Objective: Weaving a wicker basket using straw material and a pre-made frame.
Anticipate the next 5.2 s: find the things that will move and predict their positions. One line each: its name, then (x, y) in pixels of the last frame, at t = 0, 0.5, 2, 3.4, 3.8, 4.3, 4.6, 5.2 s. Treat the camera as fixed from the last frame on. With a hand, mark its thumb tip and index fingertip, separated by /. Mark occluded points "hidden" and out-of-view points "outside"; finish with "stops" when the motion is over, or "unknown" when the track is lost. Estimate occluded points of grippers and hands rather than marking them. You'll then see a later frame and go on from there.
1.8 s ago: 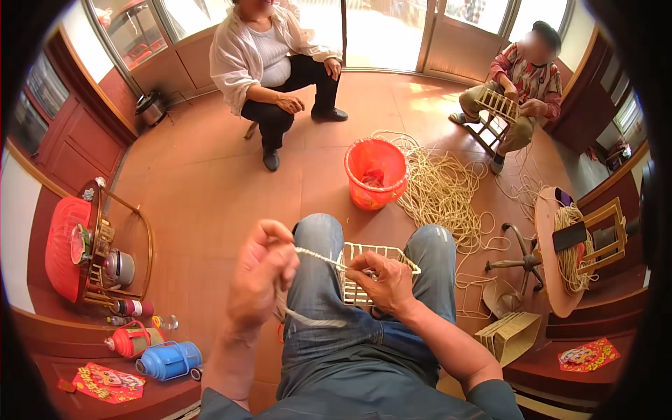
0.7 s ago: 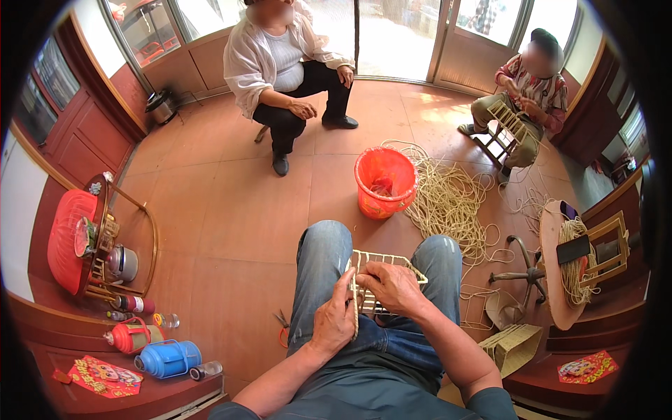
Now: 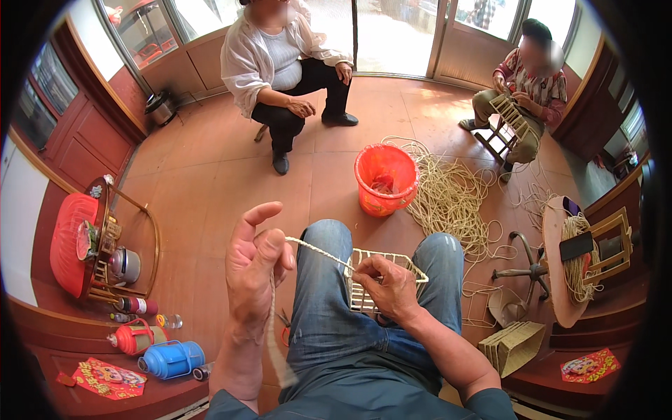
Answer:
twisted straw strand: (294, 240) (349, 270) (331, 224) (333, 274) (324, 233) (322, 241) (315, 246) (355, 324)
left hand: (283, 237)/(281, 210) (342, 288)/(339, 269) (289, 234)/(286, 215) (323, 268)/(319, 280) (302, 243)/(302, 252) (330, 287)/(332, 282) (355, 296)/(347, 291) (352, 298)/(345, 306)
right hand: (355, 276)/(360, 270) (358, 277)/(361, 275) (351, 279)/(355, 273) (350, 283)/(355, 276) (350, 276)/(356, 272) (355, 275)/(360, 276) (362, 275)/(357, 280) (361, 289)/(360, 279)

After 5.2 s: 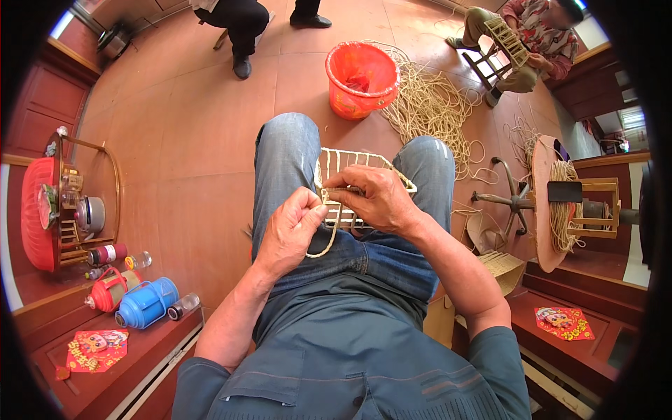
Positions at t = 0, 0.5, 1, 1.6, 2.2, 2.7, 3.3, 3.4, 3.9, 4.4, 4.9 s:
twisted straw strand: (328, 239) (272, 173) (312, 164) (274, 167) (312, 229) (277, 167) (327, 145) (329, 144) (334, 159) (327, 239) (302, 252)
left hand: (323, 207)/(315, 216) (257, 163)/(258, 184) (312, 168)/(308, 167) (316, 208)/(311, 202) (309, 203)/(307, 220) (276, 160)/(270, 172) (333, 121)/(320, 122) (334, 114)/(321, 111) (305, 195)/(307, 193) (315, 203)/(310, 212) (301, 218)/(299, 231)
right hand: (333, 196)/(332, 183) (324, 193)/(336, 189) (323, 189)/(331, 181) (322, 185)/(335, 188) (329, 196)/(333, 184) (321, 191)/(332, 188) (322, 190)/(326, 183) (321, 190)/(326, 184) (326, 188)/(329, 185) (329, 193)/(326, 186) (322, 203)/(325, 187)

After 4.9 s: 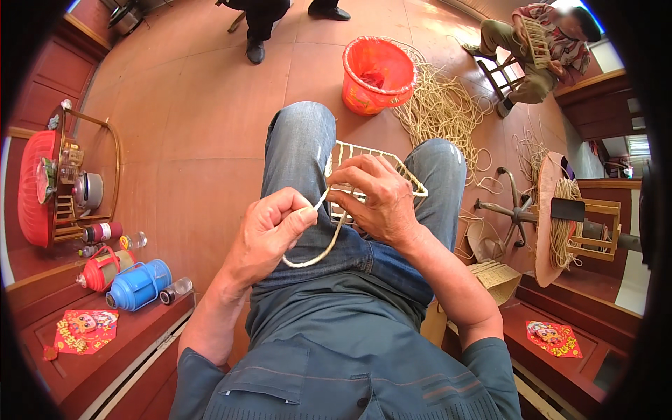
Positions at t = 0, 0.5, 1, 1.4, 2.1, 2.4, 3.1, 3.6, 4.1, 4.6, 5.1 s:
twisted straw strand: (310, 247) (246, 195) (270, 176) (304, 151) (315, 142) (317, 142) (314, 135) (298, 142) (314, 188) (312, 183) (216, 164)
left hand: (312, 211)/(308, 224) (209, 206)/(202, 205) (270, 137)/(275, 127) (331, 170)/(333, 168) (331, 172)/(332, 169) (330, 172)/(330, 171) (324, 190)/(322, 187) (290, 169)/(297, 157) (319, 180)/(320, 190) (303, 175)/(303, 168) (113, 160)/(102, 145)
right hand: (333, 197)/(337, 181) (334, 191)/(339, 183) (346, 196)/(346, 188) (348, 184)/(350, 175) (343, 184)/(350, 182) (342, 183)/(352, 181) (340, 186)/(349, 184) (337, 194)/(340, 188) (338, 194)/(340, 190) (338, 196)/(339, 188) (337, 192)/(338, 178)

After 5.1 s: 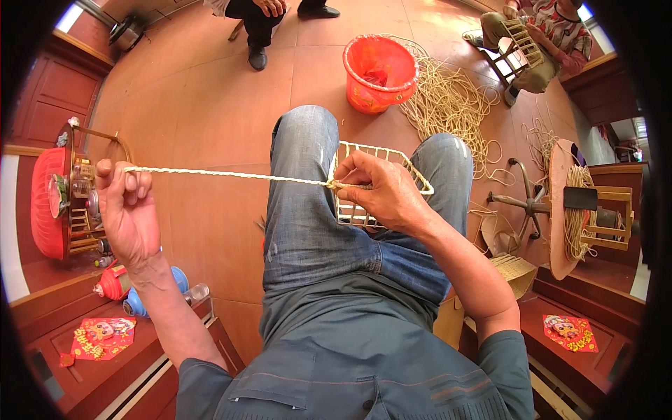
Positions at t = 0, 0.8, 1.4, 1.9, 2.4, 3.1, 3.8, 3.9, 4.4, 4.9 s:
twisted straw strand: (220, 173) (332, 134) (330, 201) (337, 210) (342, 167) (348, 175) (323, 181) (331, 176) (343, 139) (365, 109)
left hand: (121, 176)/(109, 163) (334, 201)/(320, 209) (335, 225)/(318, 242) (341, 225)/(325, 245) (341, 189)/(326, 213) (339, 204)/(322, 222) (325, 158)/(314, 184) (330, 144)/(320, 173) (338, 95)/(320, 117) (346, 127)/(344, 151)
right hand: (342, 194)/(342, 179) (343, 194)/(338, 176) (344, 198)/(338, 184) (347, 200)/(348, 189) (339, 196)/(348, 190) (340, 201)/(351, 197) (340, 207)/(360, 207) (344, 208)/(364, 209) (351, 204)/(369, 205) (378, 173)/(393, 182)

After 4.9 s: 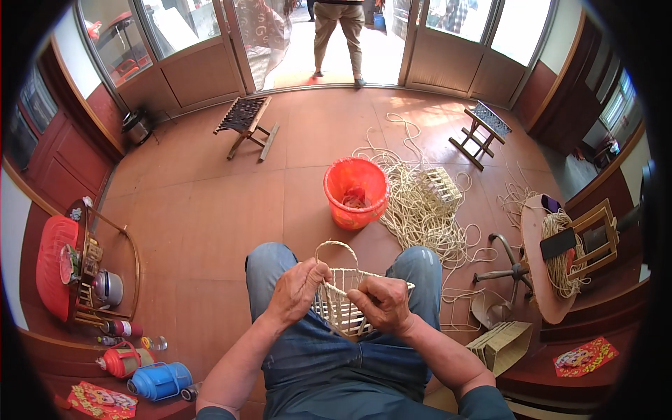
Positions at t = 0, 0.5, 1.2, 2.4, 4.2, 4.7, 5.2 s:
straw-wrapped basket frame: (352, 300) (361, 284) (364, 284) (365, 296) (337, 305) (322, 319) (320, 301)
twisted straw strand: (336, 244) (362, 194) (368, 203) (301, 256) (291, 273) (287, 266) (287, 264)
left hand: (321, 262)/(323, 277) (335, 241)/(321, 257) (333, 240)/(319, 253) (289, 269)/(292, 263) (220, 288)/(228, 291) (280, 363)/(280, 366) (287, 353)/(275, 353)
right hand: (349, 293)/(363, 298) (398, 244)/(395, 264) (392, 267)/(380, 268) (312, 302)/(322, 302) (326, 297)/(329, 296) (334, 297)/(338, 296) (333, 297)/(339, 300)

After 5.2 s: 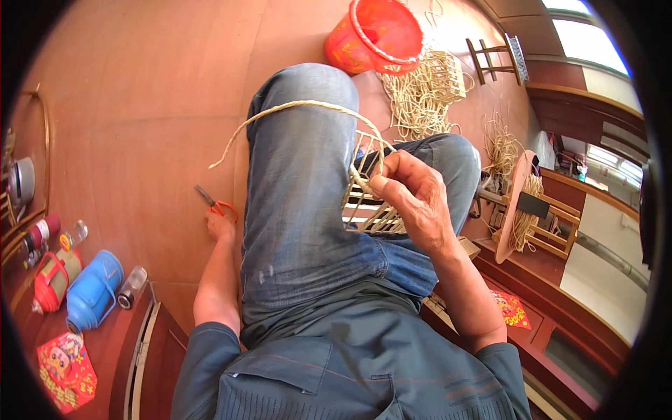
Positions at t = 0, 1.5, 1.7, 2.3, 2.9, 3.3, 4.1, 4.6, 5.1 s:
straw-wrapped basket frame: (375, 189) (434, 220) (434, 220) (434, 220) (434, 220) (434, 220) (430, 199) (403, 196) (421, 170)
twisted straw strand: (299, 103) (406, 115) (407, 114) (410, 113) (429, 102) (426, 101) (269, 133) (245, 127) (245, 187)
red-handled scissors: (214, 205) (482, 288) (482, 285) (466, 276) (404, 251) (221, 193) hidden hidden hidden
left hand: (227, 213)/(212, 212) (294, 235)/(284, 218) (294, 235)/(287, 215) (286, 232)/(278, 215) (256, 184)/(251, 199) (212, 184)/(206, 196) (309, 166)/(297, 157) (230, 118)/(224, 118) (329, 161)/(333, 149)
right hand: (378, 179)/(380, 183) (397, 136)/(380, 146) (397, 136)/(380, 145) (396, 138)/(380, 146) (420, 122)/(399, 130) (427, 119)/(410, 119) (327, 177)/(319, 164) (374, 194)/(376, 185) (448, 150)/(445, 162)

